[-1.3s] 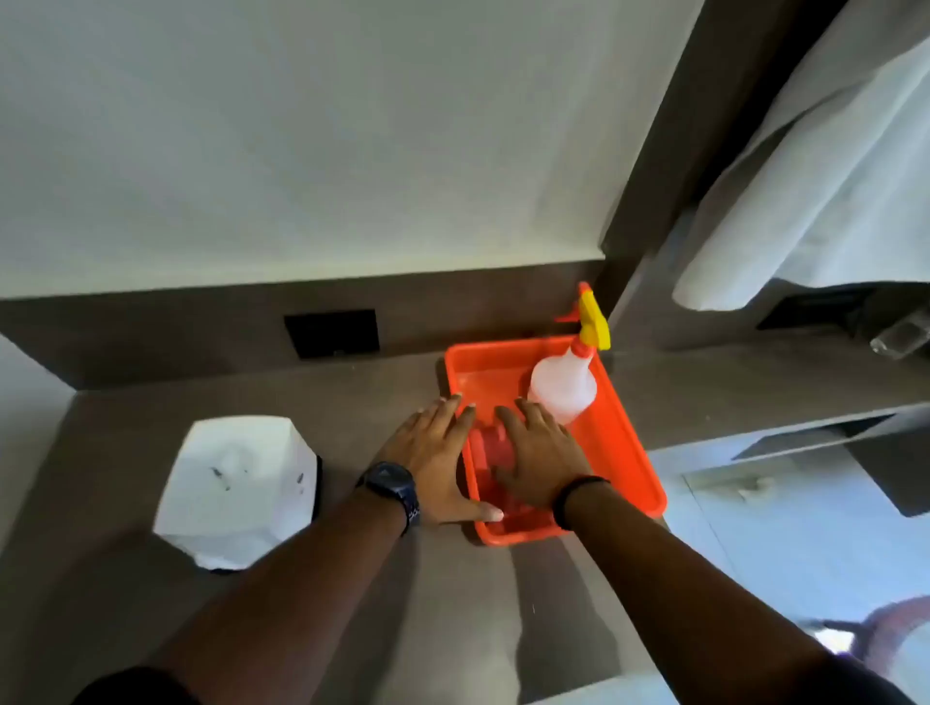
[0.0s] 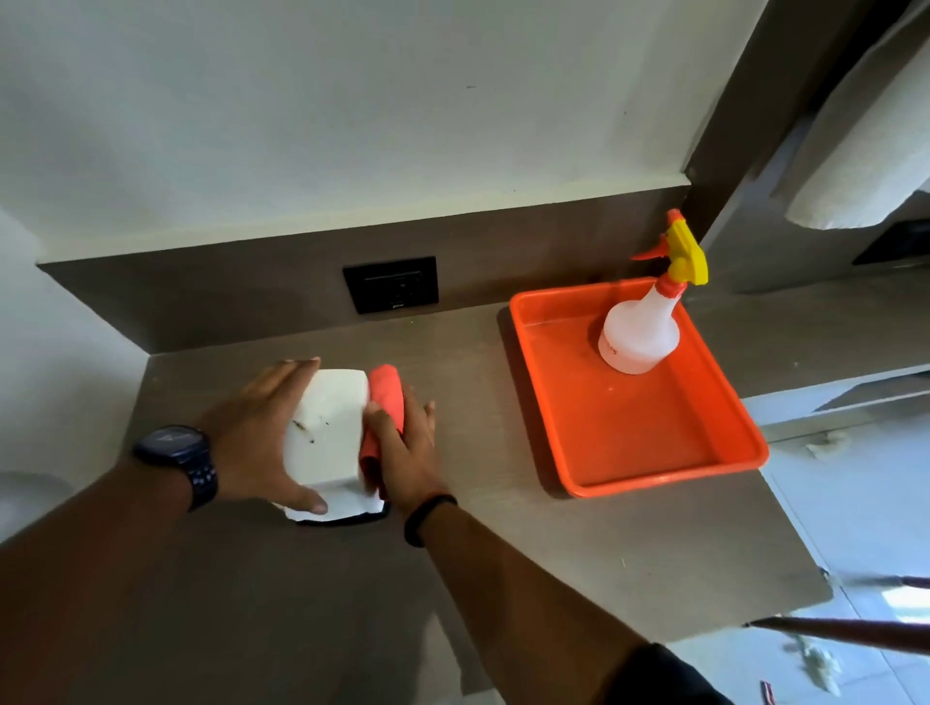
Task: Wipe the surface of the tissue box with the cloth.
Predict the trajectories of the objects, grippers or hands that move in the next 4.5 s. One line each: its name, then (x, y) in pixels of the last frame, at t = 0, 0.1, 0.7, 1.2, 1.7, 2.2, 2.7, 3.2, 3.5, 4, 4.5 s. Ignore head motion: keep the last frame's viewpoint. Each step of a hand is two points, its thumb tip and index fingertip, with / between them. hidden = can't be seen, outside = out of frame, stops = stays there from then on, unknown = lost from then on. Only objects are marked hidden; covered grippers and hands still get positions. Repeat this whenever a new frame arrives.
red-pink cloth: (384, 407) (380, 399) (377, 406) (372, 415) (376, 419) (377, 427) (412, 422) (359, 390) (375, 391) (363, 397) (375, 412)
white tissue box: (328, 443) (326, 444) (327, 444) (326, 445) (325, 445) (322, 445) (352, 434) (347, 444) stops
left hand: (324, 515)/(313, 358) (325, 512)/(316, 362) (323, 508)/(314, 369) (323, 505)/(322, 371) (328, 503)/(317, 369) (329, 504)/(315, 365) (389, 462)/(318, 372) (387, 477)/(275, 356) (388, 477)/(258, 357) (384, 467)/(256, 362) (398, 465)/(266, 385)
right hand: (368, 409)/(393, 378) (361, 396)/(394, 360) (360, 402)/(384, 362) (359, 408)/(381, 367) (367, 413)/(385, 375) (366, 424)/(384, 388) (408, 401)/(410, 383) (328, 421)/(331, 357) (351, 410)/(349, 350) (343, 437)/(330, 377) (376, 445)/(343, 398)

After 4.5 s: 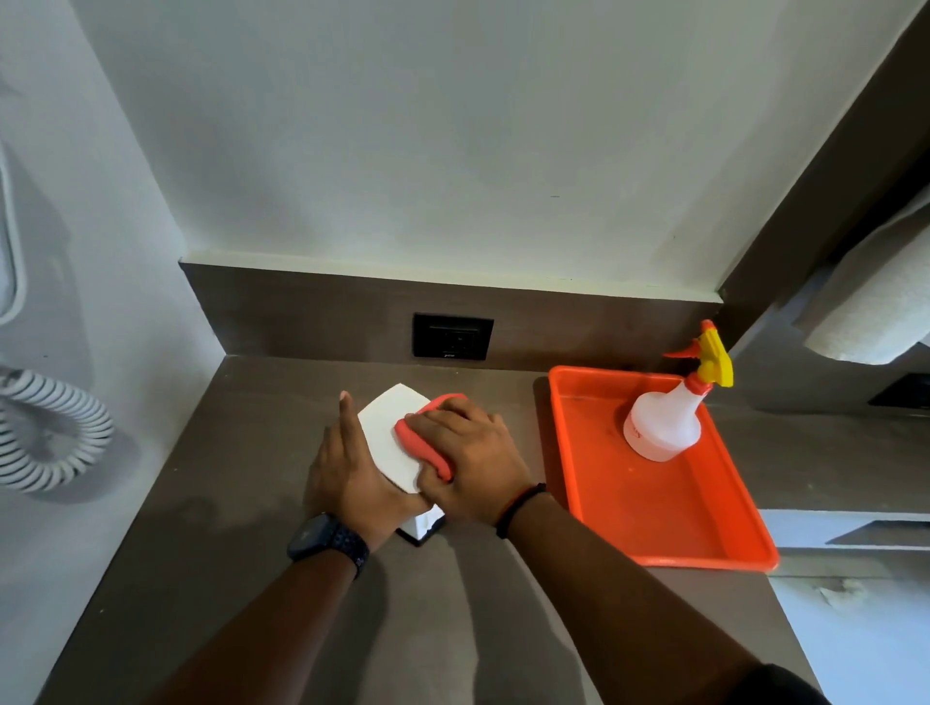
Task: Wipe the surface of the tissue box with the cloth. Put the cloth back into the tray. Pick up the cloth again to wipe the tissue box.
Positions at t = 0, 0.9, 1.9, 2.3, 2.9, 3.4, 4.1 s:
red-pink cloth: (430, 436) (521, 455) (415, 448) (414, 429) (414, 419) (415, 422) (398, 405)
white tissue box: (400, 456) (375, 458) (362, 464) (362, 461) stops
left hand: (437, 491)/(342, 395) (430, 442)/(333, 400) (381, 512)/(396, 395) (385, 516)/(393, 407) (387, 509)/(395, 409) (378, 518)/(384, 374) (369, 505)/(375, 400)
right hand: (425, 465)/(406, 418) (546, 435)/(537, 421) (414, 433)/(422, 420) (411, 413)/(420, 397) (412, 404)/(414, 394) (411, 407)/(410, 392) (395, 406)/(402, 391)

